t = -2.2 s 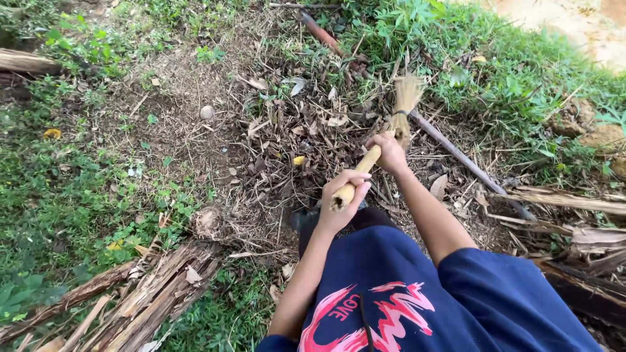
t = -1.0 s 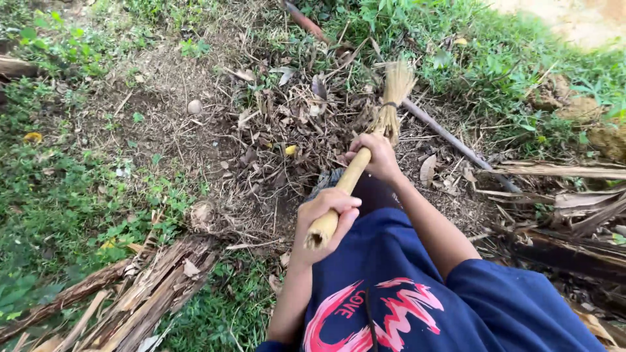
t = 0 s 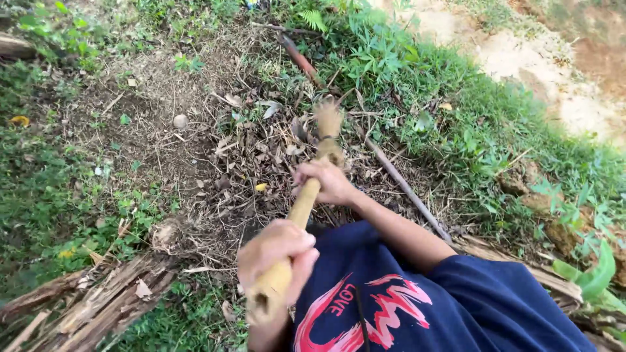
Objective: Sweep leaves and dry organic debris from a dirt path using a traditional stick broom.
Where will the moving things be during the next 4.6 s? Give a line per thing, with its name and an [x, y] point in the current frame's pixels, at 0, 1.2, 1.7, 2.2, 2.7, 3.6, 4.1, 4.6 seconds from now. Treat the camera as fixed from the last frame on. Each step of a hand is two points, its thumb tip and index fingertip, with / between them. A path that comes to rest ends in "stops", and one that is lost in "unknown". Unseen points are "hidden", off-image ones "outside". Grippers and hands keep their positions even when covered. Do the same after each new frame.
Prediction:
stick broom with bamboo handle: [318, 174] [325, 159] [290, 176] [305, 144] [278, 160] [293, 174] [261, 188] [270, 176]
left hand: [316, 247]/[304, 241] [303, 206]/[294, 201] [293, 207]/[288, 198] [288, 195]/[278, 187] [292, 178]/[288, 171] [286, 207]/[284, 203] [249, 252]/[234, 249] [265, 202]/[261, 198]
right hand: [294, 200]/[298, 188] [308, 180]/[308, 170] [290, 196]/[286, 191] [298, 167]/[299, 160] [285, 184]/[282, 179] [299, 199]/[291, 193] [270, 211]/[261, 201] [280, 192]/[274, 189]

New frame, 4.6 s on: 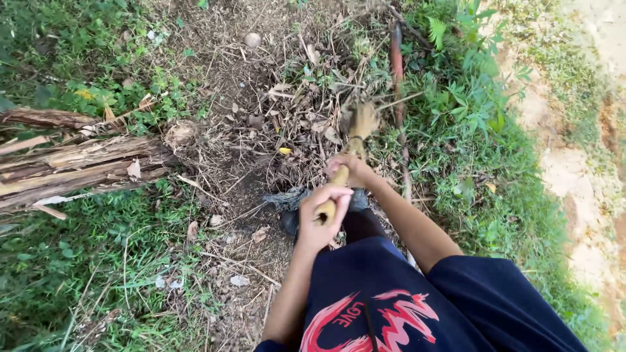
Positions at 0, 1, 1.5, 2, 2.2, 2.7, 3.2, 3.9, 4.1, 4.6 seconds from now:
stick broom with bamboo handle: [347, 164] [224, 252] [101, 291] [55, 229] [53, 180] [85, 126] [5, 120] [95, 115] [69, 101] outside
left hand: [347, 196]/[347, 193] [156, 322]/[146, 319] outside [3, 308]/outside [21, 235]/[10, 229] [15, 155]/[9, 151] outside [29, 140]/[26, 129] outside outside
right hand: [333, 177]/[330, 170] [236, 249]/[227, 238] [139, 284]/[151, 271] [98, 233]/[106, 219] [89, 195]/[97, 184] [119, 151]/[126, 141] [53, 154]/[63, 144] [123, 132]/[123, 125] [100, 120]/[99, 112] [80, 25]/[78, 14]

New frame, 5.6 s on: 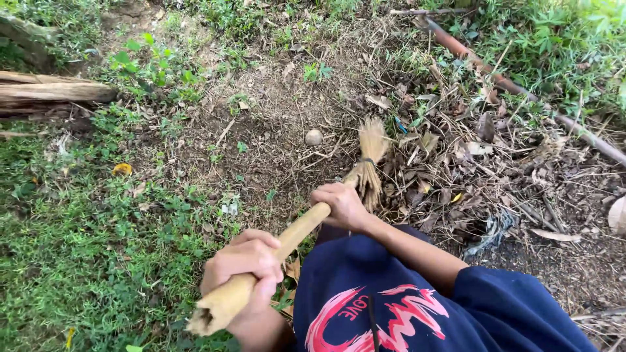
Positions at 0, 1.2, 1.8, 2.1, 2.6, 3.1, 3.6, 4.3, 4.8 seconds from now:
stick broom with bamboo handle: [335, 198] [264, 142] [207, 15] outside outside outside outside outside outside
left hand: [273, 277]/[261, 262] [232, 194]/[215, 180] [162, 15]/[157, 2] outside outside outside outside outside outside
right hand: [315, 216]/[318, 205] [267, 163]/[266, 154] [221, 62]/[220, 54] [205, 30]/[209, 22] outside outside outside outside outside

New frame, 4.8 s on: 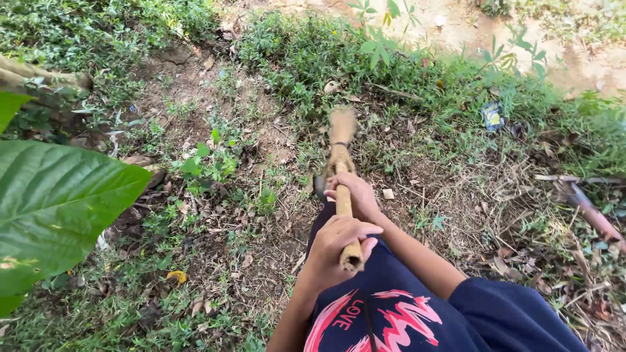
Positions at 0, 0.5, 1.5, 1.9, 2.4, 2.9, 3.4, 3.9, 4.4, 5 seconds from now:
stick broom with bamboo handle: [342, 181] [298, 173] [262, 163] [315, 156] [251, 167] [295, 174] [262, 153] [334, 121] [274, 90] [309, 89]
left hand: [372, 241]/[376, 232] [330, 202]/[331, 194] [305, 202]/[305, 189] [309, 193]/[308, 182] [292, 202]/[291, 191] [295, 200]/[294, 191] [290, 195]/[290, 183] [328, 142]/[327, 135] [301, 97]/[297, 89] [294, 99]/[292, 91]
right hand: [339, 174]/[334, 180] [301, 168]/[298, 173] [265, 165]/[266, 173] [308, 171]/[315, 166] [253, 184]/[255, 175] [294, 186]/[298, 183] [261, 169]/[267, 164] [331, 136]/[334, 132] [276, 116]/[281, 109] [304, 119]/[310, 114]

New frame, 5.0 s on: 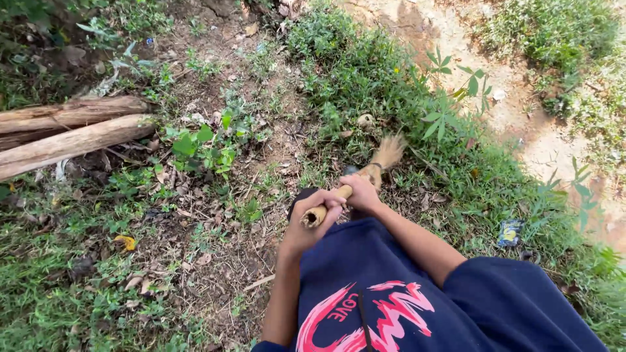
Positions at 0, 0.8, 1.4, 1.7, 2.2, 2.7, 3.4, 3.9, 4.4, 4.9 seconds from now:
stick broom with bamboo handle: [357, 183] [358, 190] [302, 182] [321, 187] [261, 185] [303, 174] [274, 200] [300, 162] [250, 180] [242, 124]
left hand: [338, 212]/[340, 205] [344, 228]/[345, 220] [330, 250]/[330, 240] [323, 221]/[323, 213] [299, 231]/[286, 216] [309, 206]/[305, 201] [311, 207]/[305, 203] [290, 216]/[284, 211] [295, 177]/[288, 171] [241, 146]/[234, 141]
right hand: [333, 195]/[342, 190] [329, 203]/[342, 198] [289, 200]/[301, 190] [319, 202]/[315, 194] [259, 202]/[260, 191] [313, 191]/[308, 183] [287, 216]/[286, 208] [300, 179]/[308, 167] [265, 196]/[261, 189] [253, 147]/[258, 137]

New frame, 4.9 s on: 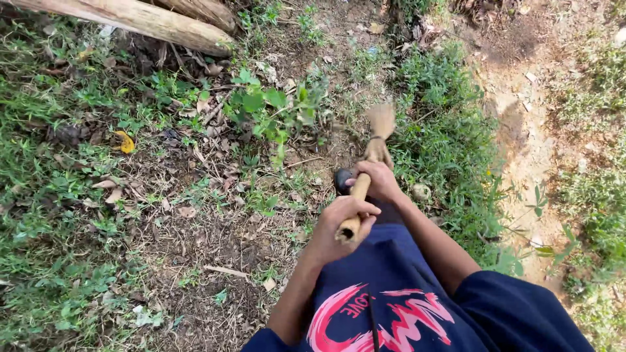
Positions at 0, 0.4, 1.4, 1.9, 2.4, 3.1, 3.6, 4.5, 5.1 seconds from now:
stick broom with bamboo handle: [369, 170] [321, 152] [312, 83] [322, 48] [320, 53] [317, 45] outside [353, 34] [353, 13]
left hand: [373, 220]/[374, 212] [371, 204]/[376, 189] [361, 105]/[366, 89] [367, 75]/[363, 48] [349, 67]/[344, 54] [359, 30]/[357, 19] outside [372, 39]/[372, 29] [378, 7]/outside
right hand: [346, 185]/[357, 177] [311, 175]/[318, 168] [304, 117]/[310, 108] [317, 99]/[322, 89] [321, 93]/[321, 84] [316, 82]/[317, 71] outside [338, 72]/[344, 63] [333, 61]/[340, 53]

